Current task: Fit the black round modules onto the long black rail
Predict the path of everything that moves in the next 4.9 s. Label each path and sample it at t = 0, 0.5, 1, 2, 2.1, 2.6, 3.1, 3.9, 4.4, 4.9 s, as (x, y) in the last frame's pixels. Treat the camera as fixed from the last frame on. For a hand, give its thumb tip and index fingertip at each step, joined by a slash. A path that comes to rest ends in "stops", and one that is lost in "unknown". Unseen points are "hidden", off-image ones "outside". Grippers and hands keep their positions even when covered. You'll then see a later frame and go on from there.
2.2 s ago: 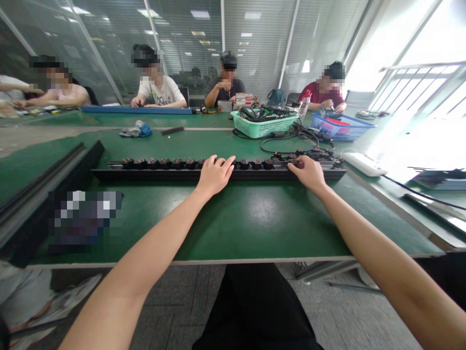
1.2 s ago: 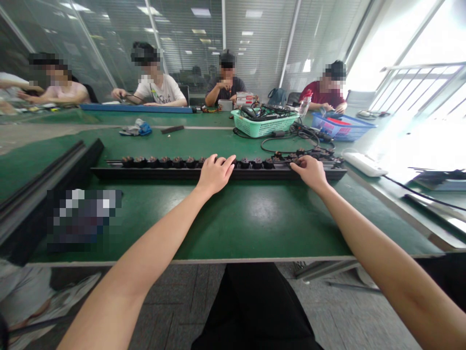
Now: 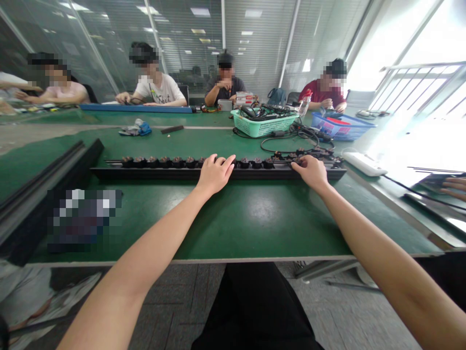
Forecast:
right hand: (292, 164)/(296, 162) (293, 164)/(297, 163) (294, 164)/(298, 163) (296, 164)/(300, 162) (296, 164)/(300, 162) (296, 164)/(301, 162) (296, 164)/(301, 162) (298, 164)/(304, 161) stops

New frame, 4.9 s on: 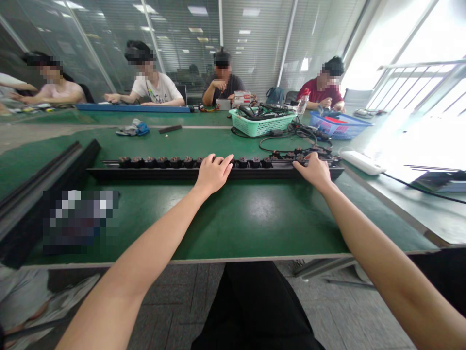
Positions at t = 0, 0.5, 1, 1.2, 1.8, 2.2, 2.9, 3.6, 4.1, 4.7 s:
right hand: (295, 163)/(304, 159) (297, 164)/(304, 159) (298, 163)/(305, 160) (298, 163)/(306, 160) (300, 163)/(308, 160) (300, 164)/(308, 160) (302, 163)/(313, 160) (302, 163)/(314, 159) (303, 163)/(316, 161) (305, 164)/(317, 161)

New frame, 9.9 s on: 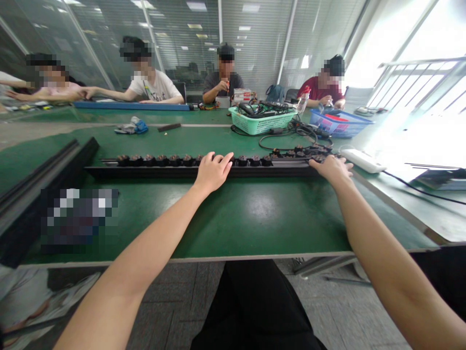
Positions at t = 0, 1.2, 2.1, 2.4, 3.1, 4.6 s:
right hand: (309, 161)/(327, 161) (310, 161)/(328, 158) (312, 161)/(329, 159) (313, 161)/(330, 158) (313, 160)/(330, 158) (319, 161)/(333, 160)

